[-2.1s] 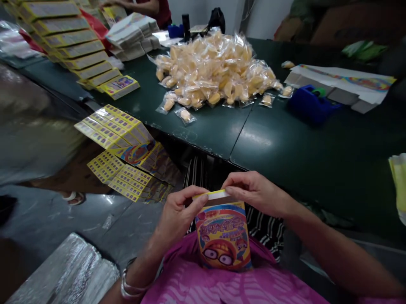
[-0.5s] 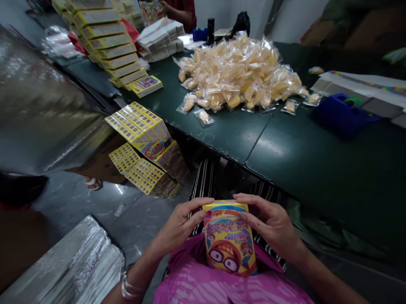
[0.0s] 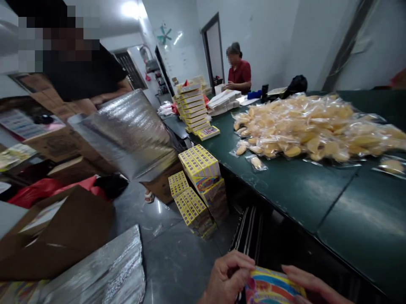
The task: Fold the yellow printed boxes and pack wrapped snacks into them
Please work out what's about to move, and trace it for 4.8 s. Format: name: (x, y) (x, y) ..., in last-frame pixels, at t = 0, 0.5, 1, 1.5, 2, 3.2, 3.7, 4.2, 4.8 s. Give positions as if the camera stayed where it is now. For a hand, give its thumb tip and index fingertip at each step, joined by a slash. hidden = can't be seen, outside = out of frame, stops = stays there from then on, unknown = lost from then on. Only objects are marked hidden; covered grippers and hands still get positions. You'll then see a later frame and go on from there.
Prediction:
yellow printed box: (274, 291) (288, 295) (370, 291) outside (400, 251) hidden outside outside outside
left hand: (251, 272)/(258, 272) (261, 250)/(259, 246) (335, 218)/(328, 216) outside/(404, 219) (380, 203)/(374, 205) unknown

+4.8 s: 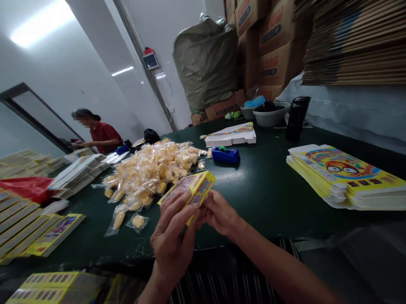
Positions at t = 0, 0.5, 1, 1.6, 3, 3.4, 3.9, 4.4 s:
yellow printed box: (188, 191) (193, 213) (219, 208) (230, 195) (229, 199) (231, 199) stops
wrapped yellow snack: (138, 221) (138, 221) (138, 221) (155, 228) hidden hidden hidden hidden
wrapped yellow snack: (202, 165) (202, 165) (202, 165) (202, 165) (202, 165) (200, 170) (198, 179) (195, 189)
left hand: (193, 213)/(197, 206) (172, 180)/(169, 179) (199, 203)/(198, 205) (155, 227)/(153, 221) (212, 203)/(215, 201) (208, 164)/(207, 162) (184, 172)/(181, 170) (192, 195)/(195, 197)
right hand: (200, 193)/(192, 197) (225, 199)/(220, 192) (233, 204)/(222, 191) (239, 209)/(226, 190) (245, 212)/(225, 195) (247, 212)/(228, 193) stops

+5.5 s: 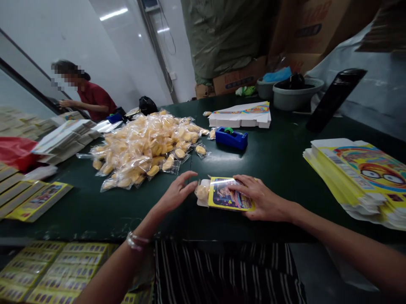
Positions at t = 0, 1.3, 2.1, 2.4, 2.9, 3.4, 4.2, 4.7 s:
yellow printed box: (232, 194) (233, 197) (230, 214) (212, 237) outside outside outside outside
left hand: (200, 184)/(200, 177) (203, 192)/(207, 194) (217, 199)/(226, 169) (179, 209)/(174, 190) (200, 300)/(196, 274) (193, 284)/(191, 283) (204, 276)/(201, 287) (202, 282)/(200, 298)
right hand: (247, 211)/(227, 188) (249, 212)/(230, 190) (225, 201)/(217, 182) (222, 214)/(217, 186) (238, 301)/(227, 266) (231, 279)/(235, 270) (228, 273)/(226, 277) (231, 286)/(223, 280)

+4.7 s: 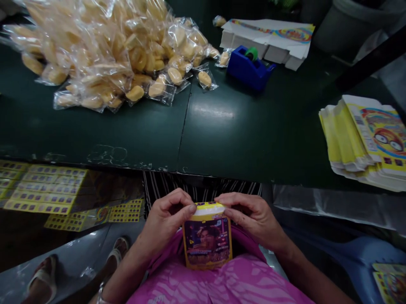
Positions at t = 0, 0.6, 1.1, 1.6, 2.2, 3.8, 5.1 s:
yellow printed box: (207, 237) (207, 236) (207, 236) (208, 238) (201, 236) (216, 187) (224, 145)
left hand: (194, 205)/(191, 215) (193, 204)/(190, 214) (203, 203)/(207, 209) (196, 214)/(201, 220) (201, 206)/(200, 216) (187, 167)/(192, 166) (218, 115)/(213, 116)
right hand: (223, 209)/(217, 205) (221, 209)/(216, 207) (220, 215)/(215, 197) (219, 213)/(214, 205) (209, 214)/(206, 198) (237, 173)/(231, 167) (264, 65)/(261, 70)

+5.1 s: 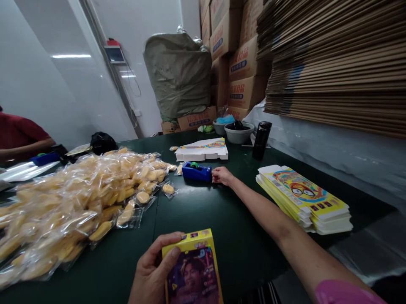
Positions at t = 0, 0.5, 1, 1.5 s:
yellow printed box: (192, 272) (177, 251) (186, 258) (181, 260)
left hand: (177, 245)/(177, 239) (174, 263)/(175, 255) (194, 282)/(202, 276) (179, 282)/(171, 276)
right hand: (209, 169)/(209, 171) (210, 228)/(216, 235) (203, 265)/(209, 270) (183, 254)/(199, 252)

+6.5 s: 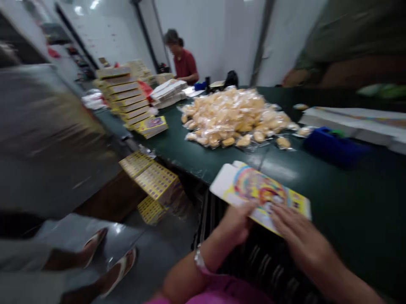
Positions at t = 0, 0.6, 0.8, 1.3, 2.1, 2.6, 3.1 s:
yellow printed box: (263, 195) (277, 199) (277, 189) (278, 190) (272, 209) (291, 267) (299, 286)
left hand: (261, 202)/(263, 192) (231, 182)/(229, 175) (247, 184)/(246, 167) (254, 174)/(261, 178) (258, 186)/(246, 170) (264, 225)/(263, 221) (269, 234)/(268, 236)

